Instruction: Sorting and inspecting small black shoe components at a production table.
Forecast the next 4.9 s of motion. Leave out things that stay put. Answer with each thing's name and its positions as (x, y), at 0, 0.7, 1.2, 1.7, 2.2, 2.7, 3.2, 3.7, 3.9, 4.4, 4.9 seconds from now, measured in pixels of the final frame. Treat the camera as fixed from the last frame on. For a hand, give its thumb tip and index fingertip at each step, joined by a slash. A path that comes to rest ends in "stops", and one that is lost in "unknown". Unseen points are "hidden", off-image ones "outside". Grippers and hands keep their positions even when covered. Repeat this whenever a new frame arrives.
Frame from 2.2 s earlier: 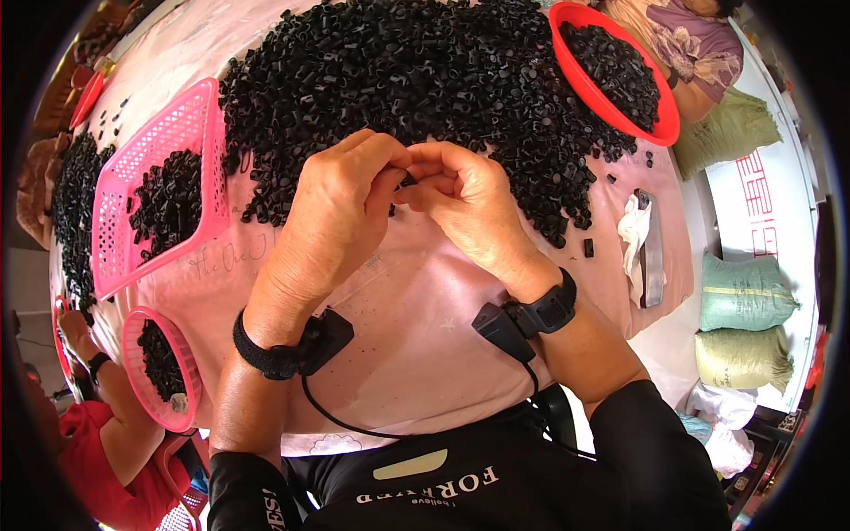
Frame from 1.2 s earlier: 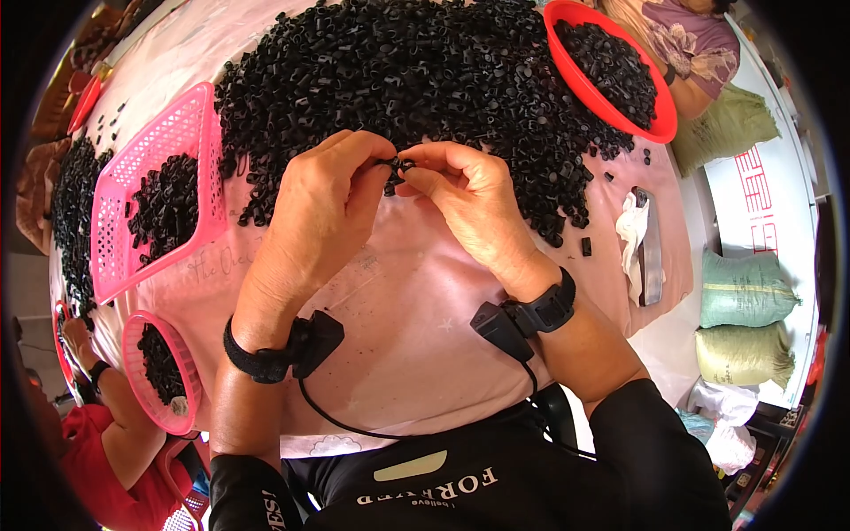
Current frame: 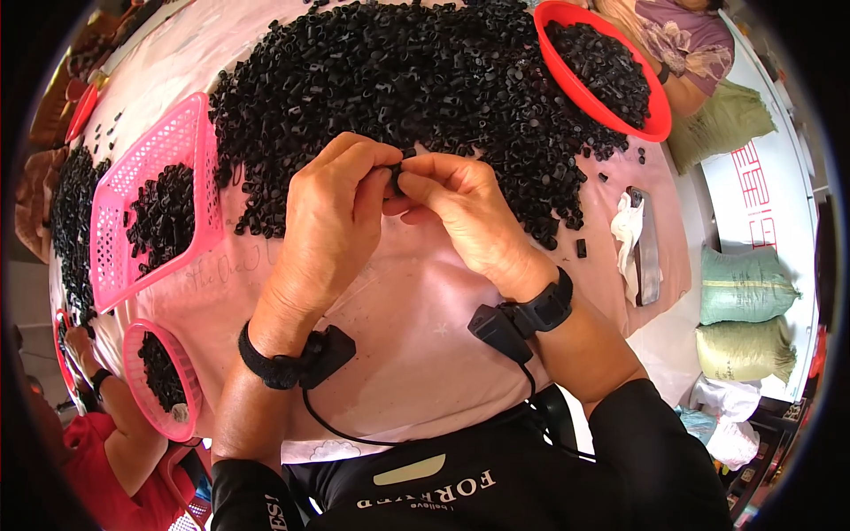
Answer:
small black plastic insert: (394, 174) (406, 177) (404, 177) (404, 186) (398, 184) (395, 184) (406, 192) hidden hidden hidden hidden
left hand: (381, 171)/(392, 159) (405, 198)/(408, 146) (395, 193)/(398, 144) (403, 204)/(404, 156) (400, 199)/(400, 153) (405, 208)/(398, 162) (408, 205)/(410, 162) (230, 172)/(215, 137) (284, 248)/(273, 196) (320, 193)/(316, 147) (297, 148)/(293, 106)
right hand: (405, 175)/(388, 174) (411, 162)/(390, 171) (412, 162)/(386, 180) (412, 166)/(385, 181) (405, 169)/(384, 191) (408, 170)/(382, 190) (416, 166)/(389, 190) (401, 172)/(375, 195) (390, 185)/(363, 197) (371, 239)/(347, 214) (377, 217)/(357, 180)

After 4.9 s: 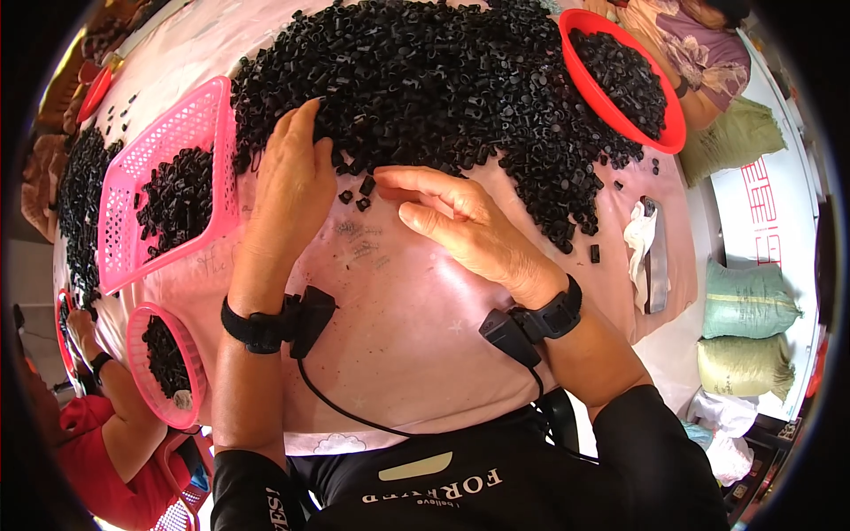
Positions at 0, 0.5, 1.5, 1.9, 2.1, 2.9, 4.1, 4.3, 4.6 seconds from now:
left hand: (321, 138)/(319, 96) (352, 140)/(367, 92) (345, 117)/(329, 80) (333, 105)/(320, 80) (347, 111)/(336, 82) (370, 168)/(383, 164) (352, 148)/(361, 142) (333, 161)/(339, 159) (334, 193)/(340, 188)
right hand: (401, 211)/(380, 174) (397, 217)/(376, 182) (401, 204)/(382, 170) (401, 202)/(384, 168) (400, 204)/(384, 168) (432, 160)/(411, 127) (532, 124)/(507, 101) (536, 130)/(505, 100) (553, 134)/(503, 96)

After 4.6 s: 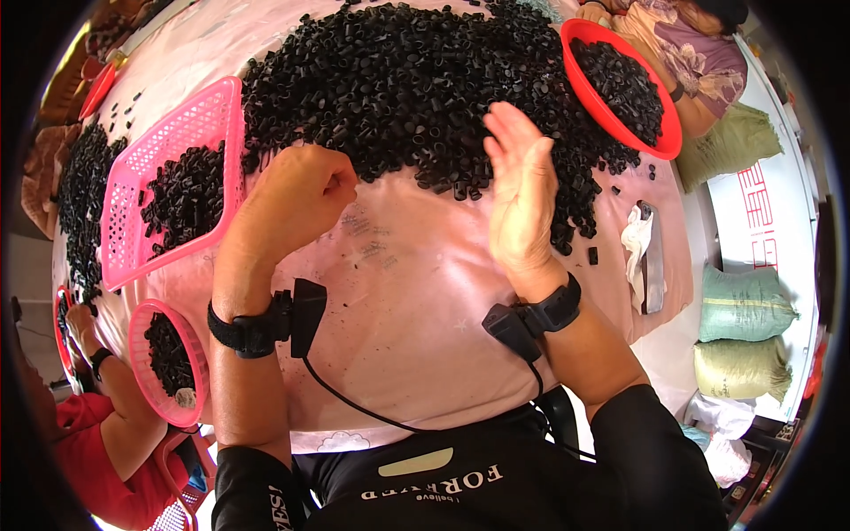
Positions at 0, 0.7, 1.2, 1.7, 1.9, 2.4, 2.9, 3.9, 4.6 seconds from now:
small black plastic clip: hidden (457, 194) (457, 194) (449, 190) (446, 197) (443, 174) (429, 177) (422, 188) (463, 146)
small black plastic insert: hidden hidden hidden (401, 184) (397, 184) (407, 179) (419, 174) hidden (402, 189)
left hand: (338, 196)/(344, 191) (373, 195)/(379, 186) (379, 177)/(394, 145) (387, 192)/(407, 176) (377, 191)/(394, 173) (396, 180)/(402, 164) (405, 184)/(413, 165) (409, 175)/(415, 170) (380, 184)/(388, 178)
right hand: (552, 141)/(504, 103) (502, 139)/(489, 131) (473, 152)/(468, 142) (451, 194)/(454, 184) (448, 206)/(449, 189) (451, 168)/(437, 159) (435, 182)/(427, 171) (421, 197)/(418, 185) (462, 151)/(459, 147)

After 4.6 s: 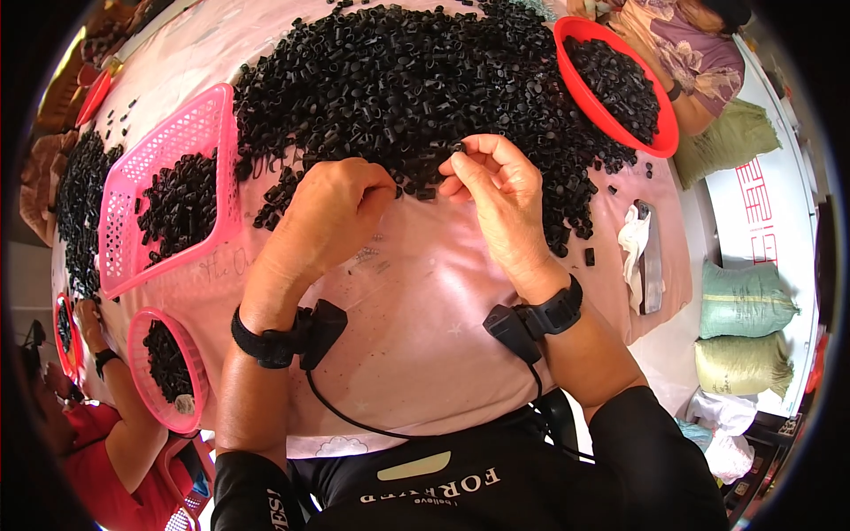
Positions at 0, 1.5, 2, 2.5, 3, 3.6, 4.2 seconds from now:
small black plastic clip: (457, 149) (433, 163) (424, 171) (428, 176) (422, 180) hidden hidden
small black plastic insert: (397, 192) (415, 165) (419, 167) (426, 179) (419, 182) hidden hidden
left hand: (375, 189)/(383, 182) (402, 169)/(408, 154) (408, 168)/(416, 157) (426, 189)/(433, 153) (423, 201)/(424, 156) (407, 176)/(407, 140) (372, 189)/(380, 169)
right hand: (456, 154)/(454, 150) (438, 167)/(434, 163) (426, 177)/(419, 176) (441, 171)/(421, 175) (429, 179)/(413, 182) (436, 162)/(420, 177) (458, 155)/(444, 162)

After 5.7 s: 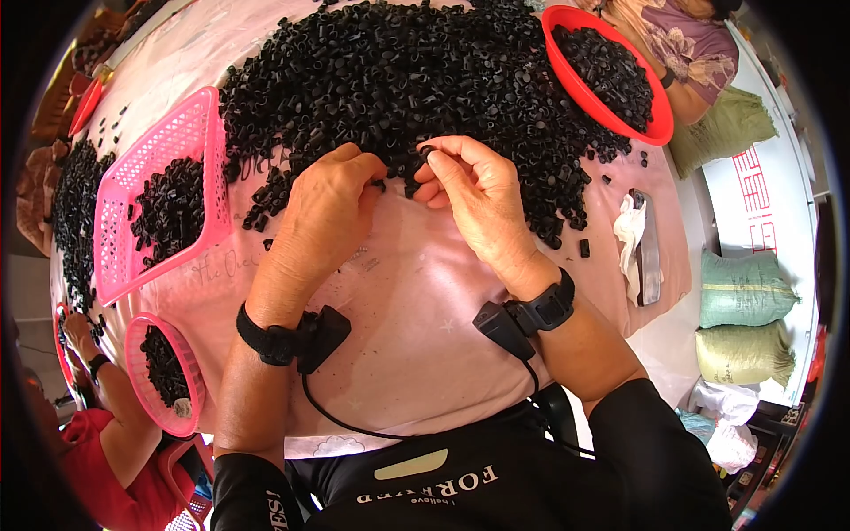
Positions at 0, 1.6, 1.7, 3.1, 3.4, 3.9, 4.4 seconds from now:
small black plastic clip: (426, 153) (400, 180) (400, 180) (406, 177) (413, 170) (417, 163) (408, 174)
small black plastic insert: (379, 185) hidden hidden hidden hidden (378, 190) (403, 168)
left hand: (365, 187)/(377, 171) (377, 179)/(389, 169) (378, 178)/(390, 169) (385, 170)/(391, 167) (394, 173)/(405, 162) (366, 187)/(374, 176) (388, 170)/(396, 156)
right hand: (430, 154)/(419, 151) (404, 184)/(395, 183) (405, 183)/(395, 183) (405, 190)/(398, 174) (408, 181)/(402, 172) (414, 173)/(408, 166) (406, 184)/(400, 184)

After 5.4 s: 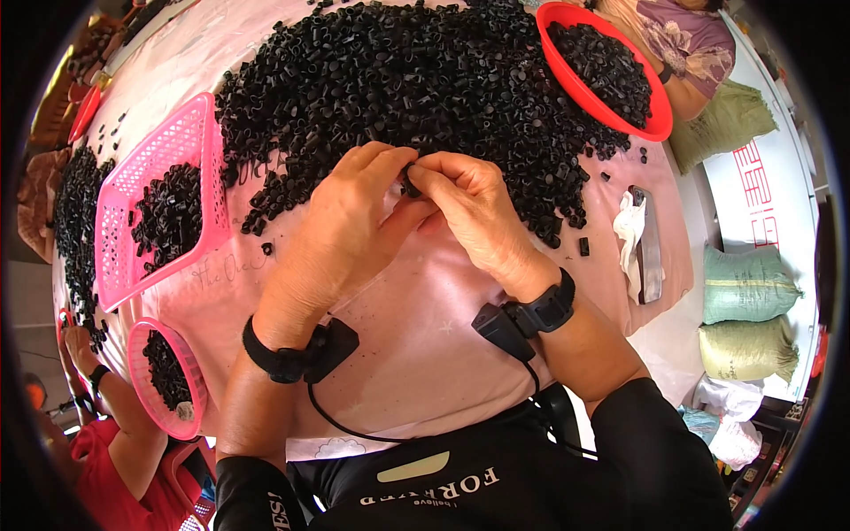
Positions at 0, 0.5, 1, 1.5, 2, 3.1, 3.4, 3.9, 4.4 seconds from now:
left hand: (411, 197)/(413, 155) (404, 196)/(403, 151) (409, 191)/(409, 148) (410, 183)/(409, 145) (311, 135)/(315, 110) (355, 167)/(364, 143) (375, 172)/(394, 142) (375, 183)/(390, 150) (385, 188)/(398, 164)
right hand: (414, 169)/(402, 179) (412, 173)/(399, 188) (421, 168)/(403, 180) (423, 156)/(408, 181) (451, 147)/(441, 142) (446, 150)/(427, 131) (446, 154)/(429, 139) (463, 148)/(453, 127) (469, 143)/(457, 119)

